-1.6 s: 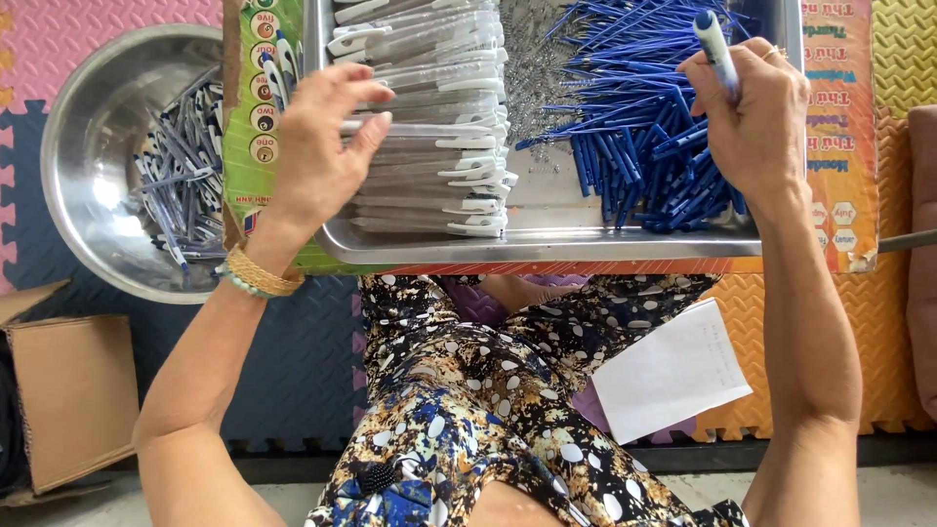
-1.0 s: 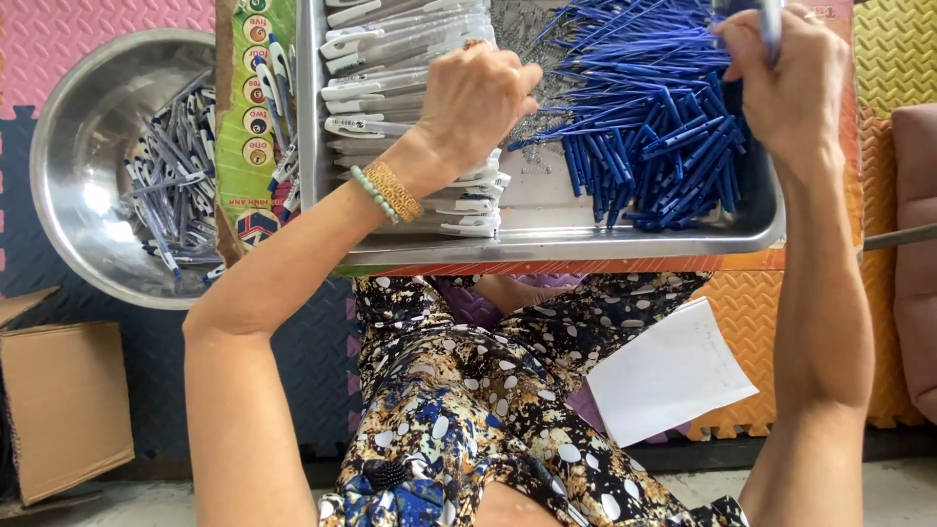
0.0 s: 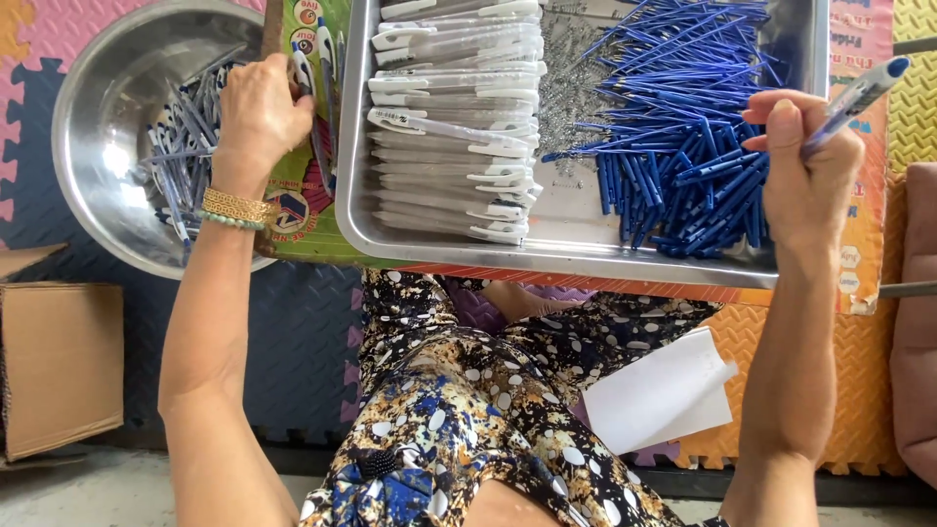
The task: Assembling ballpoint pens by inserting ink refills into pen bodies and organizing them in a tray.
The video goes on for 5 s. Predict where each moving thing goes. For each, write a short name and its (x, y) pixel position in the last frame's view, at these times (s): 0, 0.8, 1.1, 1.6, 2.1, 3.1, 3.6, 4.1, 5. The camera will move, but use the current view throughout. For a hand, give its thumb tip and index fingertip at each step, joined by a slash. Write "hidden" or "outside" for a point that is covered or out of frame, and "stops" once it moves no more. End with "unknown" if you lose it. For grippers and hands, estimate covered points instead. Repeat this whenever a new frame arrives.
blue and white ballpoint pen: (837, 114) (716, 170) (689, 179) (695, 176) (744, 196) (802, 110) (695, 112) (714, 117) (730, 114)
clear pen body with white clip: (310, 105) (509, 149) (530, 162) (537, 166) (536, 173) (552, 145) hidden hidden (452, 90)
left hand: (301, 101)/(289, 89) (509, 173)/(529, 106) (533, 176)/(549, 131) (543, 182)/(551, 132) (548, 187)/(561, 143) (539, 128)/(567, 133) (629, 97)/(621, 104) (506, 12)/(483, 33) (458, 113)/(453, 77)
right hand: (775, 102)/(754, 101) (596, 154)/(621, 147) (569, 156)/(586, 154) (575, 149)/(589, 152) (610, 148)/(599, 169) (745, 120)/(728, 112) (651, 122)/(636, 126) (716, 124)/(714, 106) (690, 112)/(687, 105)

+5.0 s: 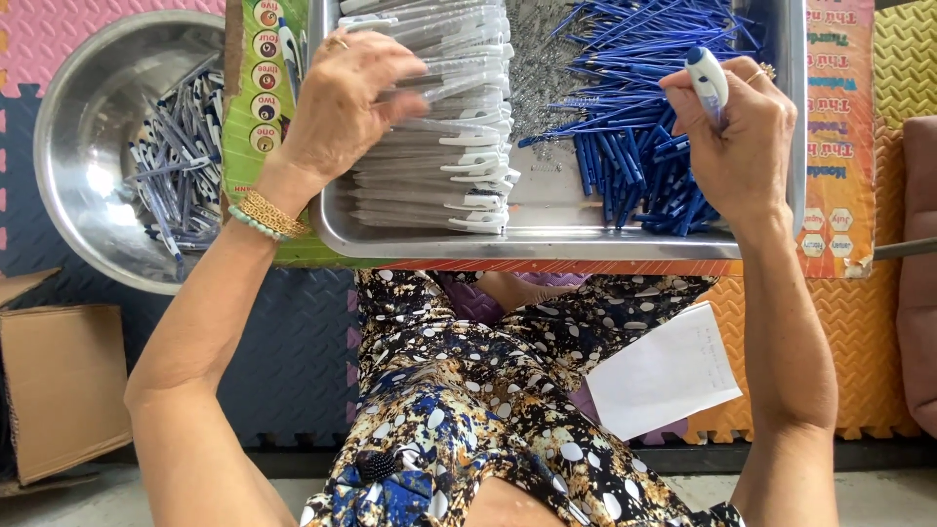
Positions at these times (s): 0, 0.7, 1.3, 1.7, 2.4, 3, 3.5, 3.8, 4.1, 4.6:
blue and white ballpoint pen: (710, 88) (765, 69) (783, 41) (783, 48) (831, 132) (667, 154) (653, 155) (606, 214) (700, 149) (751, 23)
clear pen body with white clip: hidden hidden (291, 60) (300, 88) (248, 63) (498, 138) (507, 150) (504, 159) (512, 177) (527, 225)
blue ink refill: hidden hidden hidden hidden hidden hidden hidden hidden (576, 120) (645, 93)
left hand: (432, 108)/(425, 72) (563, 119)/(552, 125) (300, 88)/(306, 66) (308, 111)/(312, 90) (257, 90)/(258, 51) (498, 153)/(517, 115) (509, 167)/(521, 118) (513, 170)/(518, 126) (517, 193)/(539, 150) (530, 240)/(570, 163)
right hand: (669, 89)/(666, 82) (694, 84)/(689, 84) (749, 52)/(752, 15) (737, 66)/(734, 41) (805, 109)/(740, 125) (560, 135)/(570, 136) (547, 137)/(564, 139) (523, 151)/(534, 162) (612, 109)/(600, 125) (731, 16)/(701, 50)

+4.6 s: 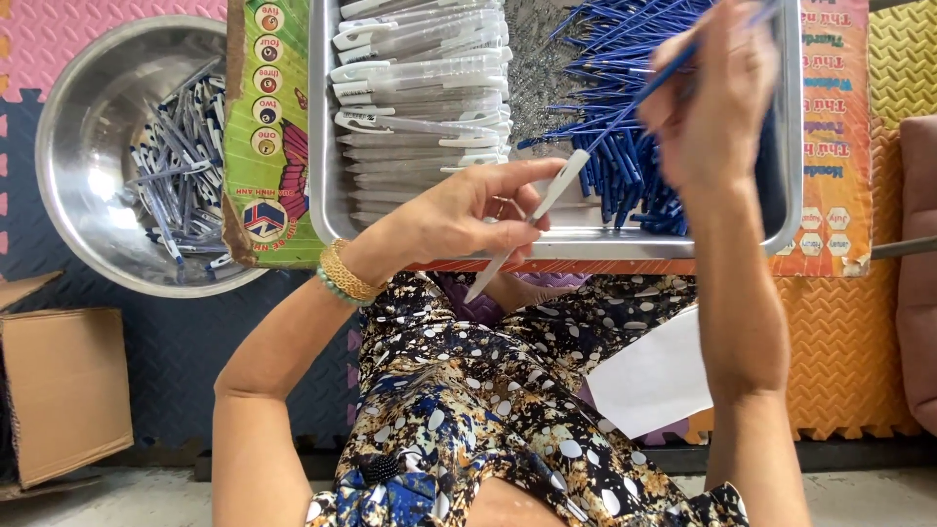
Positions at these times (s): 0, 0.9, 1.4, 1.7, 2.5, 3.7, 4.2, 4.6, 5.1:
blue and white ballpoint pen: (750, 21) (754, 32) (717, 29) (699, 24) (631, 48) (553, 33) (591, 59) (718, 55) (659, 52)
clear pen body with white clip: (527, 224) (492, 186) (522, 115) (541, 69) (412, 42) hidden hidden hidden hidden
clear pen body with white clip: hidden hidden hidden hidden hidden hidden (314, 148) (279, 86) (479, 137)
left hand: (530, 239)/(570, 161) (508, 191)/(542, 127) (517, 91)/(517, 88) (496, 64)/(504, 61) (424, 30)/(416, 3) (310, 79)/(308, 35) (294, 113)/(311, 80) (283, 75)/(268, 10) (434, 174)/(425, 126)
right hand: (729, 13)/(700, 48) (711, 19)/(697, 34) (670, 19)/(669, 32) (681, 23)/outside (618, 67)/(622, 56) (559, 53)/(553, 25) (585, 79)/(584, 66) (668, 59)/(617, 101) (588, 108)/(570, 113)

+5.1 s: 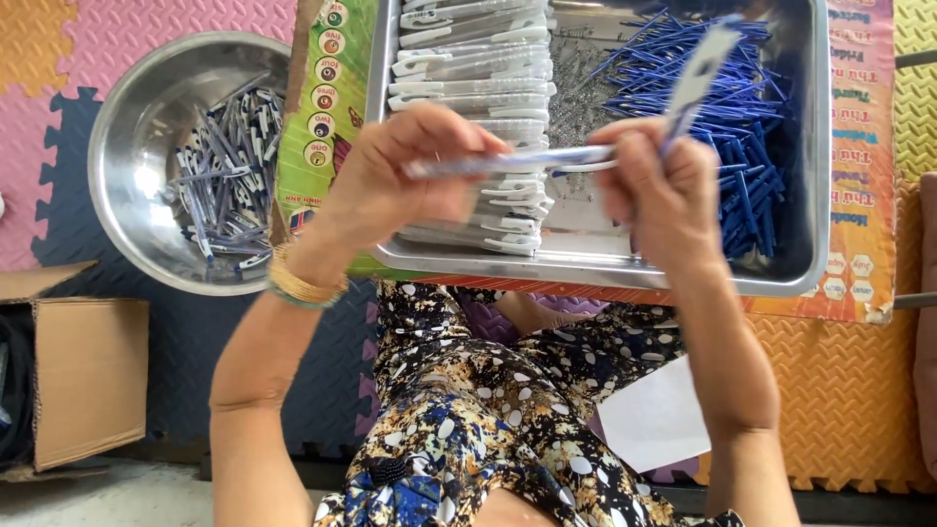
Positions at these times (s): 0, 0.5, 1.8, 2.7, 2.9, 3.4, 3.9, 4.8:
blue and white ballpoint pen: (688, 95) (766, 146) (703, 181) (731, 69) (733, 73) (737, 83) (769, 94) (779, 97)
clear pen body with white clip: (512, 161) (548, 180) (559, 177) (579, 239) (560, 241) (578, 207) (508, 51) (471, 140)
blue ink refill: hidden hidden hidden (637, 165) (715, 105) (649, 123) hidden hidden
left hand: (469, 192)/(467, 148) (543, 206)/(569, 172) (560, 189)/(568, 138) (572, 249)/(615, 172) (554, 246)/(604, 161) (570, 215)/(616, 138) (547, 92)/(544, 93) (455, 137)/(440, 95)
right hand: (617, 142)/(599, 145) (771, 143)/(679, 136) (586, 162)/(609, 163) (676, 100)/(680, 117) (832, 25)/(804, 68) (690, 88)/(668, 100) (728, 78)/(715, 77) (726, 93)/(712, 97)

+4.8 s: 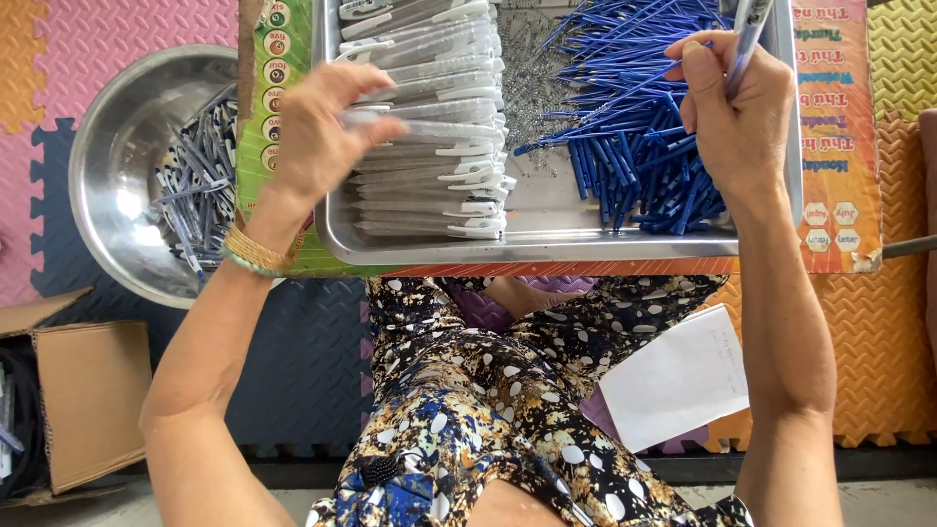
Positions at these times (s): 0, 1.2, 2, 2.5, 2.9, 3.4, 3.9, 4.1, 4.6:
blue and white ballpoint pen: (744, 47) (844, 46) (812, 39) (825, 44) (582, 97) (611, 113) (702, 148) (697, 145) (680, 168)
clear pen body with white clip: (417, 129) (391, 175) stops
clear pen body with white clip: hidden hidden hidden (233, 96) (376, 75) (504, 228) (525, 173) stops
left hand: (414, 128)/(393, 86) (357, 38)/outside (321, 134)/(334, 93) (225, 112)/(234, 79) (400, 89)/(364, 35) (514, 227)/(540, 202) (527, 186)/(540, 140) (530, 187)/(539, 134) (537, 188)/(538, 136)
right hand: (687, 49)/(675, 55) (804, 43)/outside (759, 62)/(754, 50) (757, 71)/(748, 60) (533, 158)/(505, 135) (557, 153)/(551, 151) (578, 146)/(577, 140) (572, 146)/(585, 142) (557, 155)/(572, 155)

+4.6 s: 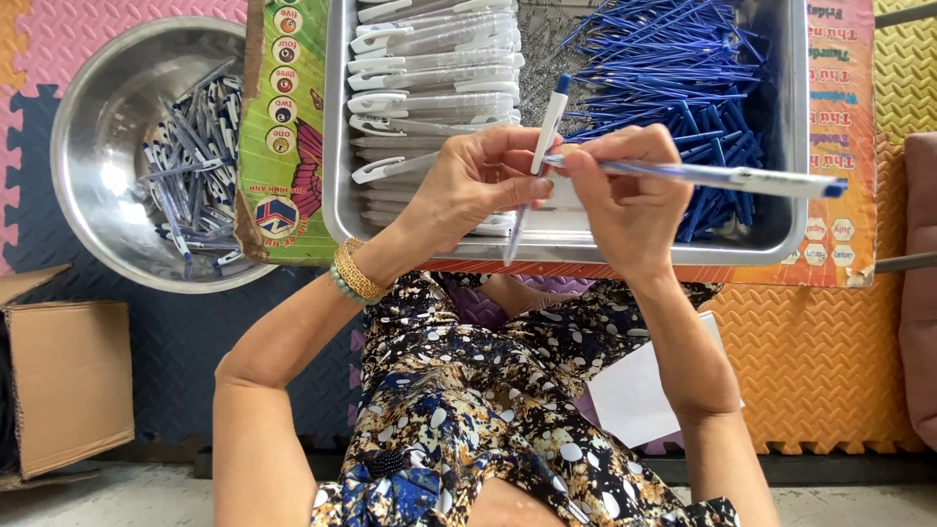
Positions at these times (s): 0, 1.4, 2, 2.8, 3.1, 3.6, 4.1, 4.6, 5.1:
blue and white ballpoint pen: (695, 174) (773, 51) (664, 108) (770, 92) (762, 92) (782, 79) (765, 74) (763, 86) (754, 96)
clear pen body with white clip: (537, 168) (514, 213) (517, 141) (520, 45) (588, 117) (536, 29) (397, 50) hidden hidden
left hand: (551, 187)/(553, 135) (530, 220)/(566, 135) (590, 93)/(581, 92) (505, 45)/(517, 34) (560, 118)/(585, 104) (534, 58)/(529, 44) (397, 56)/(368, 19) (390, 77)/(393, 22) (320, 97)/(310, 59)
right hand: (573, 155)/(589, 155) (745, 43)/(748, 25) (637, 109)/(606, 119) (701, 110)/(696, 110) (690, 113)/(683, 111) (742, 75)/(750, 53) (711, 99)/(707, 86) (702, 107)/(695, 97) (695, 120)/(687, 109)

